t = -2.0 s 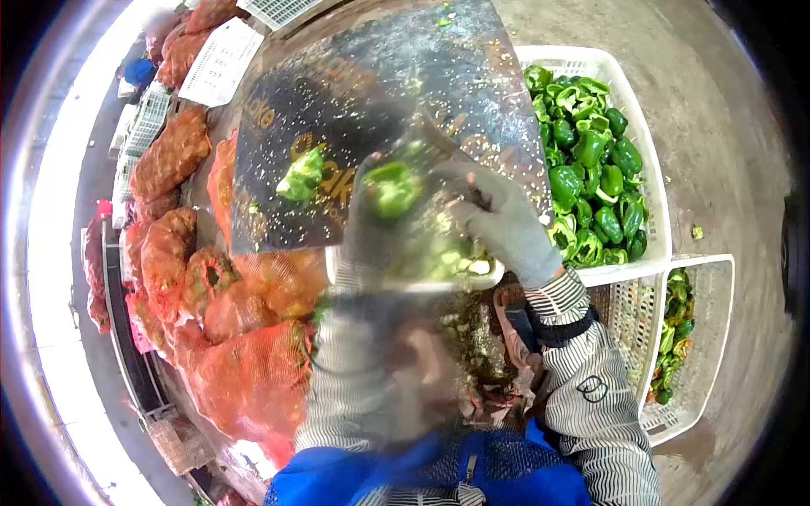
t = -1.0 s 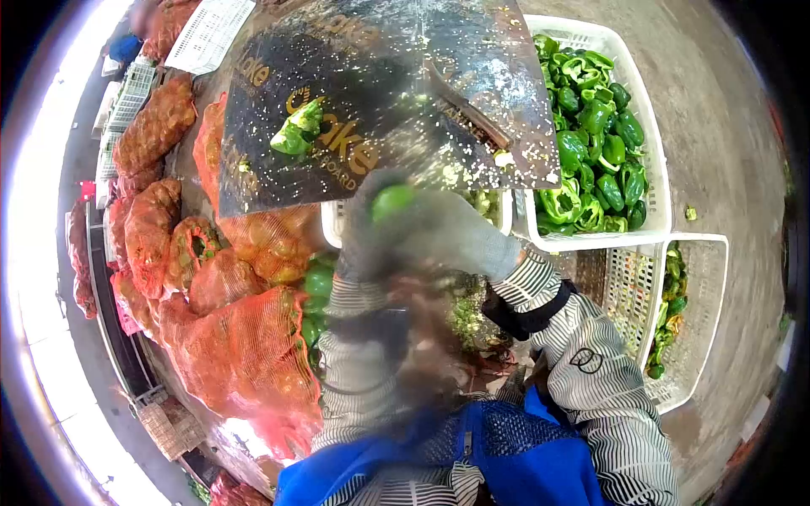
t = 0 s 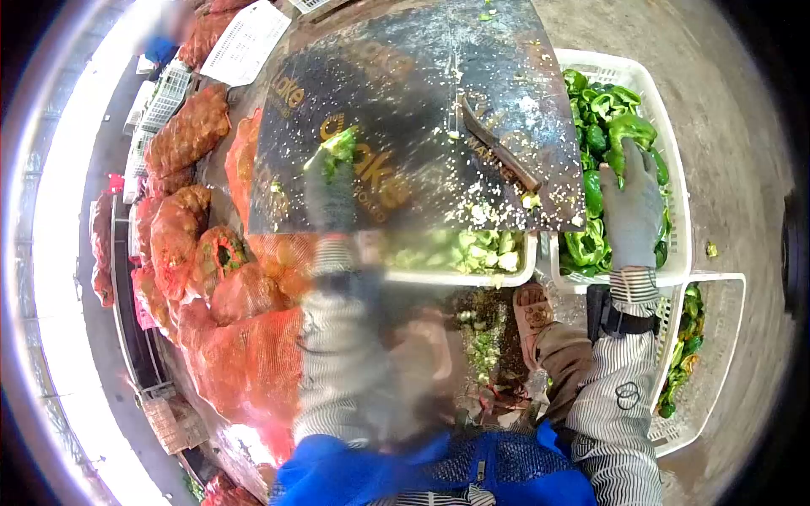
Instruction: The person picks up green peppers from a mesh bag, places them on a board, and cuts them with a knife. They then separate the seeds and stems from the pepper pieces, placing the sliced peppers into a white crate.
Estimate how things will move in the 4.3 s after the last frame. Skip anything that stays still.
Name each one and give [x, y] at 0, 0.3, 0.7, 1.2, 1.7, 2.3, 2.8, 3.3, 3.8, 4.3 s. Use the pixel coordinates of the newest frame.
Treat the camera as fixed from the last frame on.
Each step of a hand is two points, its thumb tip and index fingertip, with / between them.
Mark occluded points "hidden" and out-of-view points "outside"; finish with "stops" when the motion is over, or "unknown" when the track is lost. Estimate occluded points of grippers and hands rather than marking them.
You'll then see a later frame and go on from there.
green pepper piece: [629, 137] [617, 150] hidden hidden hidden hidden hidden hidden hidden hidden
green pepper piece: [335, 151] [341, 155] [440, 234] [405, 228] [405, 223] hidden hidden hidden hidden hidden
long green pepper piece: hidden hidden hidden hidden hidden hidden [490, 252] [440, 252] [425, 277] [430, 275]
left hand: [351, 162]/[332, 148] [352, 171]/[331, 163] [434, 227]/[430, 215] [417, 244]/[398, 207] [418, 236]/[395, 202] [525, 250]/[512, 235] [463, 258]/[461, 240] [422, 253]/[418, 227] [462, 288]/[452, 248] [429, 270]/[423, 254]
right hand: [607, 164]/[621, 141] [558, 185]/[560, 158] [466, 240]/[468, 213] [440, 218]/[434, 200] [465, 206]/[466, 189] [613, 179]/[623, 153] [567, 203]/[569, 179] [457, 274]/[446, 216] [453, 279]/[423, 219] [474, 268]/[471, 211]

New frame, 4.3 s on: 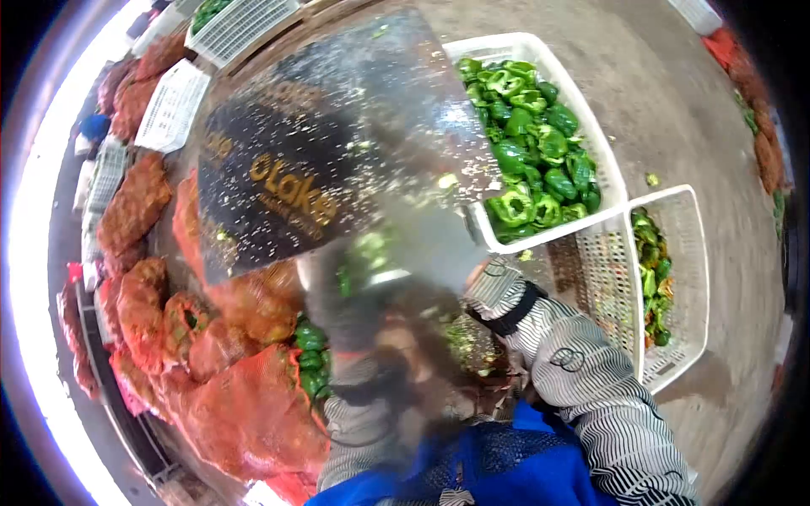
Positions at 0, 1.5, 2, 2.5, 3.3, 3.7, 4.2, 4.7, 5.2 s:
knife with wooden handle: [402, 143] [402, 143] [392, 145] [344, 201] [333, 236] [334, 248] hidden hidden hidden
green bell pepper: hidden hidden [290, 338] [330, 222] [318, 227] [322, 221] [307, 215] [314, 222] [308, 220]
left hand: [355, 251]/[348, 240] [313, 367]/[290, 368] [299, 330]/[273, 313] [315, 224]/[317, 203] [305, 215]/[297, 207] [312, 213]/[298, 205] [314, 215]/[291, 200] [318, 219]/[295, 195] [320, 222]/[293, 199]
right hand: [401, 245]/[385, 196] [466, 152]/[465, 131] [429, 151]/[410, 128] [379, 231]/[381, 228] [356, 266]/[368, 248] [339, 257]/[350, 244] [336, 246]/[344, 223] [340, 260]/[350, 238] [333, 250]/[339, 235]

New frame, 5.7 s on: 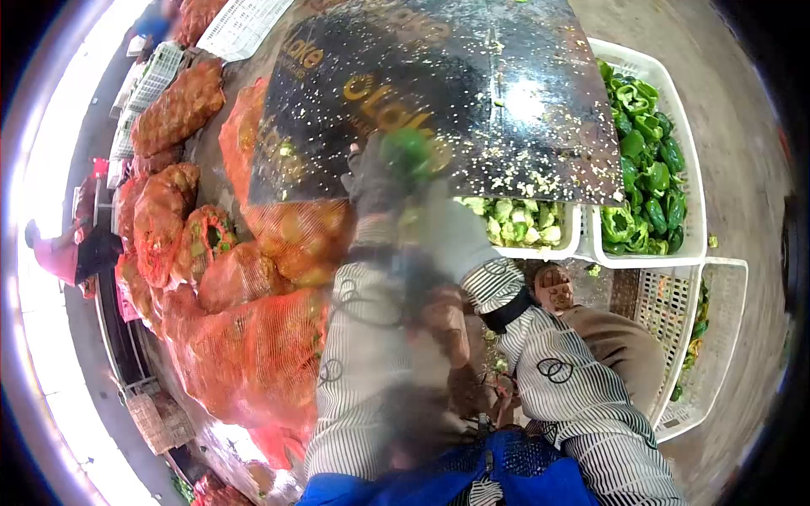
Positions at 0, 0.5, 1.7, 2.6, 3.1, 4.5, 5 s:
knife with wooden handle: hidden [409, 168] [448, 171] [480, 141] [472, 135] [427, 195] [466, 171]
green bell pepper: [408, 153] [407, 134] [518, 109] stops
green pepper half: hidden hidden [407, 155] [463, 124] stops
small green pepper: hidden hidden hidden hidden [346, 293] [394, 171] [368, 149]
left hand: [397, 151]/[388, 131] [395, 134]/[375, 122] [376, 177]/[361, 166] [353, 315]/[328, 305] [362, 301]/[330, 287] [404, 183]/[385, 156] [370, 156]/[346, 136]
right hand: [419, 215]/[442, 200] [413, 179]/[428, 167] [450, 175]/[456, 181] [473, 158]/[482, 153] [472, 155]/[490, 139] [439, 227]/[442, 192] [484, 218]/[486, 207]

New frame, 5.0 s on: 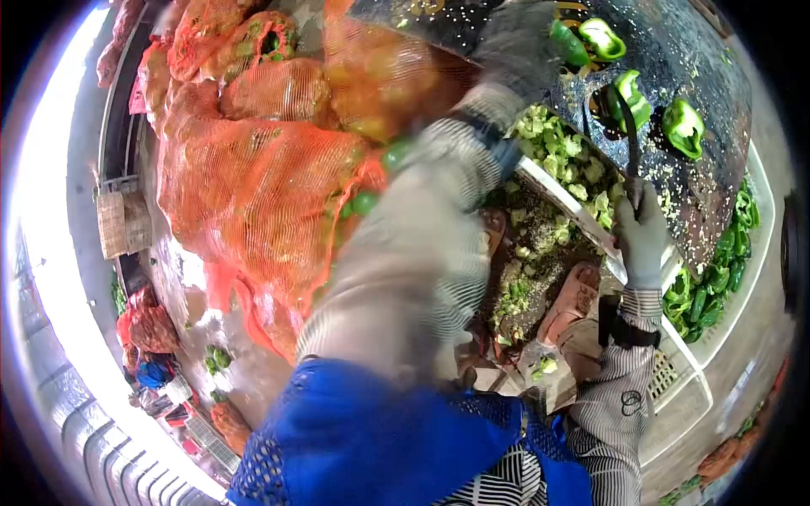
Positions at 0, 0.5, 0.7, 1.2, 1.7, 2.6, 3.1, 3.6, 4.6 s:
knife with wooden handle: [630, 142] [621, 186] [597, 167] [665, 189] hidden hidden [717, 179] [717, 200] [717, 200]
small green pepper: [568, 44] [543, 15] stops
large green bell pepper: hidden hidden [414, 156] [603, 118] [599, 119] [615, 100] [617, 97] [663, 214] [665, 226]
left hand: [559, 51]/[548, 14] [423, 163]/[408, 139] [426, 176]/[404, 131] [607, 159]/[613, 72] [604, 160]/[610, 72] [652, 80]/[643, 65] [643, 115]/[636, 51] [750, 380]/[760, 281] [724, 316]/[726, 258]
right hand: [620, 196]/[625, 187] [598, 226]/[608, 220] [591, 207]/[602, 202] [663, 203]/[665, 203] [659, 213]/[664, 206] [594, 209]/[613, 196] [711, 203]/[727, 196] [728, 326]/[747, 289] [675, 323]/[676, 301]

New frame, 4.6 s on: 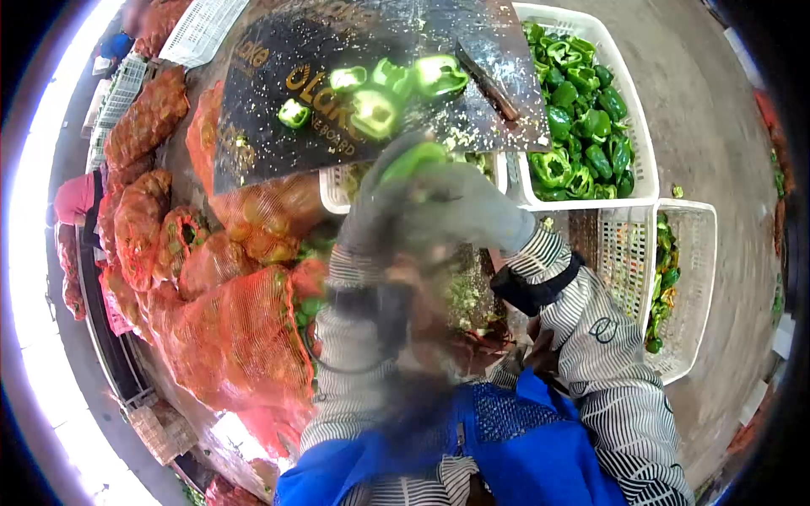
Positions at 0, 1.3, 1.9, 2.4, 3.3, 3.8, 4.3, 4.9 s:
large green bell pepper: [413, 164] [598, 95] [614, 103] stops
large green pepper half: [375, 113] [375, 106] [481, 110] [460, 116] [462, 145] [460, 134] [471, 129] [601, 154]
left hand: [416, 176]/[429, 136] [411, 122]/[388, 113] [463, 154]/[475, 136] [402, 136]/[446, 130] [451, 157]/[454, 149] [463, 186]/[473, 156] [494, 188]/[492, 159] [396, 105]/[389, 76]
right hand: [413, 218]/[418, 203] [584, 113]/[606, 78] [491, 134]/[497, 103] [471, 155]/[477, 88] [461, 173]/[452, 117] [486, 146]/[466, 103] [492, 148]/[485, 90] [590, 174]/[589, 165]

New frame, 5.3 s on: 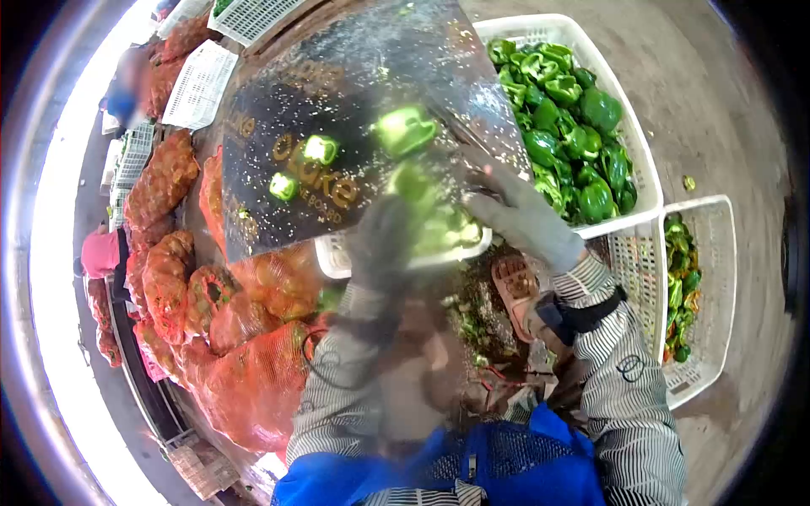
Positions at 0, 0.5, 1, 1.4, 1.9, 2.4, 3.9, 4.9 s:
green bell pepper: [405, 130] [410, 127] [455, 180] [420, 212] [398, 227] [406, 215] [462, 175] [590, 165]
green pepper half: [411, 187] [615, 164] hidden hidden hidden hidden hidden hidden
left hand: [415, 222]/[404, 200] [409, 136]/[388, 106] [448, 187]/[441, 147] [363, 225]/[402, 205] [392, 248]/[390, 220] [404, 251]/[406, 237] [409, 246]/[389, 210] [328, 168]/[319, 145]
right hand: [471, 199]/[468, 150] [598, 196]/[595, 166] [470, 211]/[471, 151] [438, 231]/[427, 172] [396, 255]/[376, 204] [408, 236]/[396, 193] [460, 191]/[460, 153] [591, 195]/[586, 156]

